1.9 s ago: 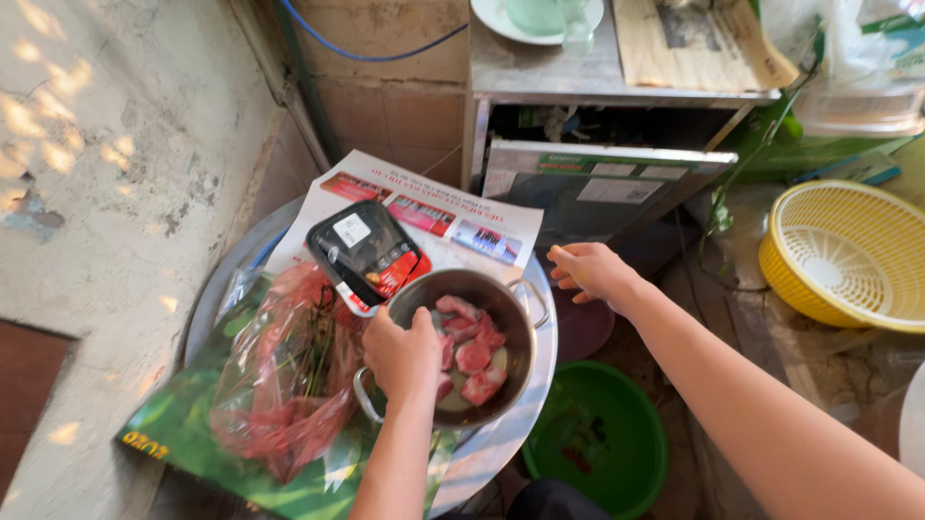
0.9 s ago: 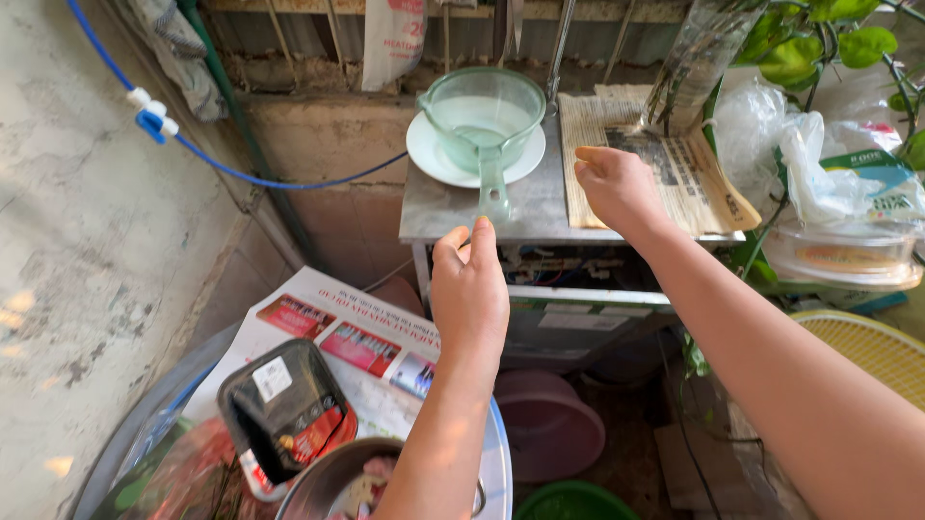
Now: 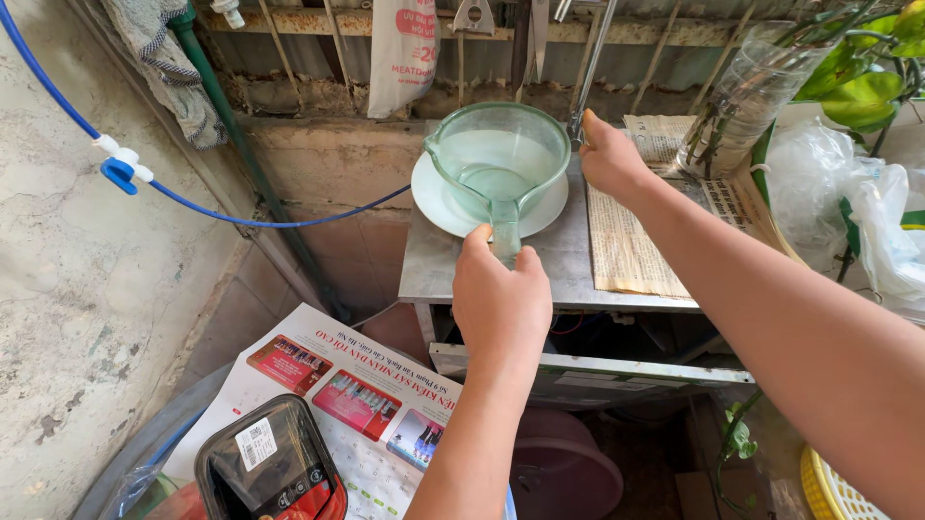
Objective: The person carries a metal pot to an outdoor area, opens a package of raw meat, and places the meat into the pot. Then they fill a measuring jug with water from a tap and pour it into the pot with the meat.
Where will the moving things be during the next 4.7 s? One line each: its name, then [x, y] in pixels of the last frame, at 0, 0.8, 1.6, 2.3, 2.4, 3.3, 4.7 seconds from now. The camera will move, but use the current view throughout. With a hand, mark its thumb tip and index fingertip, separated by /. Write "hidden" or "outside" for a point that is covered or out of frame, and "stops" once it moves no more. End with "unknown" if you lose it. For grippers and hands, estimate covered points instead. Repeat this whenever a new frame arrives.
translucent green measuring jug: [500, 163] [505, 172] [502, 172] [509, 145] stops
left hand: [523, 249]/[482, 231] [525, 254]/[483, 234] [519, 259]/[500, 250] [517, 263]/[496, 246] [521, 263]/[495, 247] [480, 266]/[480, 238] [453, 282]/[466, 263]
right hand: [584, 146]/[586, 107] [589, 180]/[578, 176] [588, 193]/[574, 156] [609, 257]/[606, 250] [607, 263]/[608, 265] [654, 297]/[635, 271] [628, 289]/[607, 260]

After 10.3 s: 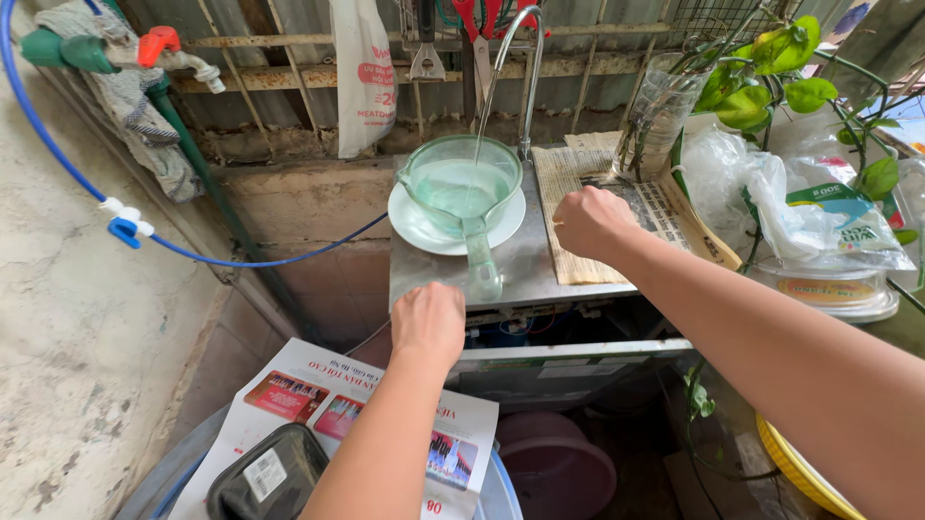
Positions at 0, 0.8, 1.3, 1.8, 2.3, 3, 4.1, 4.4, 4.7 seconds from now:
translucent green measuring jug: [462, 188] [476, 199] [464, 184] [460, 208] [465, 194] [496, 170] [503, 152] [520, 150] [511, 182]
left hand: [446, 303]/[451, 313] [469, 296]/[478, 281] [461, 281]/[485, 264] [459, 278]/[480, 266] [458, 248]/[468, 247] [475, 235]/[483, 246] [410, 239]/[428, 249] [414, 240]/[432, 251] [423, 241]/[442, 253]
right hand: [570, 229]/[568, 234] [522, 186]/[528, 187] [531, 156]/[543, 160] [527, 181]/[543, 166] [514, 193]/[509, 222] [500, 189]/[497, 200] [534, 176]/[539, 182] [571, 177]/[580, 186] [584, 214]/[598, 221]

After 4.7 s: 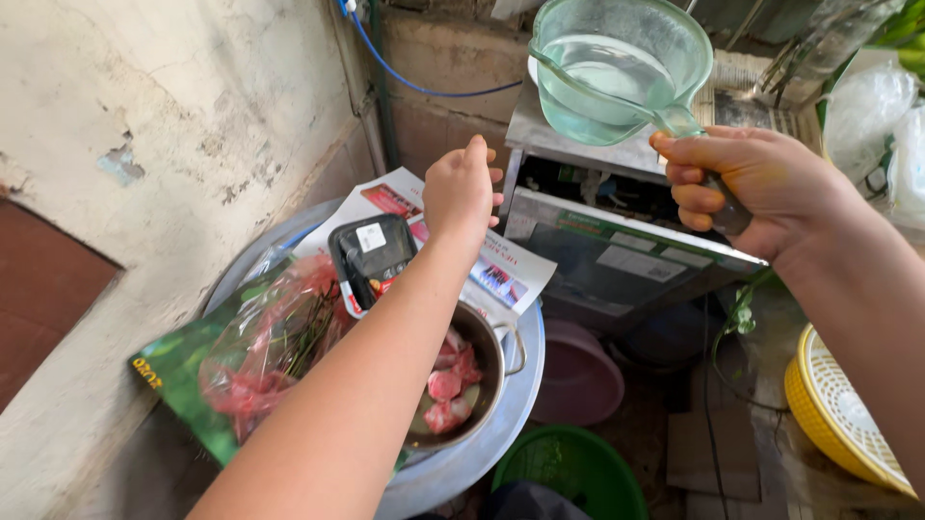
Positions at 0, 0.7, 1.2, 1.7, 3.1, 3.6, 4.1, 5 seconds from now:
translucent green measuring jug: [619, 69] [611, 173] [596, 258] [614, 290] [611, 293] [607, 291] [603, 285] [596, 279]
left hand: [481, 137]/[494, 158] [441, 180]/[457, 204] [452, 257]/[461, 278] [454, 295]/[459, 317] [458, 313]/[458, 326] [452, 313]/[455, 325] [449, 312]/[450, 322] [435, 308]/[442, 322]
right hand: [665, 141]/[676, 153] [652, 280]/[649, 282] [629, 371]/[626, 377] [640, 404]/[640, 409] [639, 406]/[643, 405] [643, 409]/[645, 403] [642, 403]/[645, 395] [641, 387]/[637, 390]

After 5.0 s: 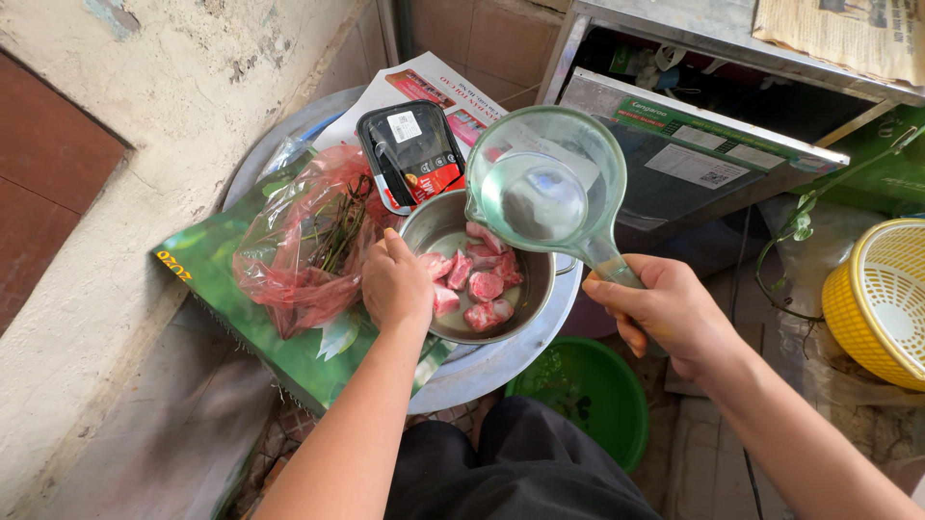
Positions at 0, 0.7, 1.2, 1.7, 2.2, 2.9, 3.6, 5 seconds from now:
translucent green measuring jug: [546, 183] [536, 90] [553, 31] outside outside outside outside [797, 63]
left hand: [389, 232]/[399, 250] [407, 171]/[424, 195] [437, 133]/[456, 159] [454, 110]/[451, 124] [461, 122]/[448, 129] [462, 119]/[447, 128] [472, 115]/[452, 128] [445, 174]/[433, 183]
right hand: [591, 285]/[588, 290] [600, 186]/[615, 210] [618, 128]/[593, 141] [614, 94]/[592, 107] [598, 72]/[592, 86] [576, 69]/[582, 80] [572, 73]/[569, 86] [572, 193]/[578, 175]

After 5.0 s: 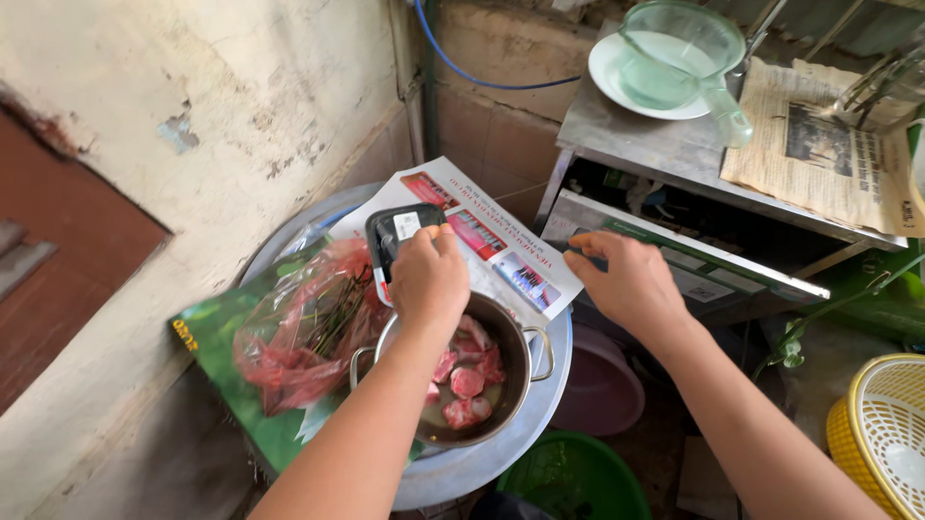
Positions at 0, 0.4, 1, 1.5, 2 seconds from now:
two-handled metal pot with meat: [454, 368] [454, 368] [527, 410] [535, 419] [529, 426]
left hand: [445, 227]/[435, 233] [419, 300]/[410, 306] [446, 344]/[423, 350] [430, 370]/[422, 387] [408, 375]/[410, 381]
right hand: [569, 257]/[578, 239] [581, 319]/[606, 299] [612, 343]/[615, 370] [626, 360]/[619, 375] [618, 343]/[611, 358]

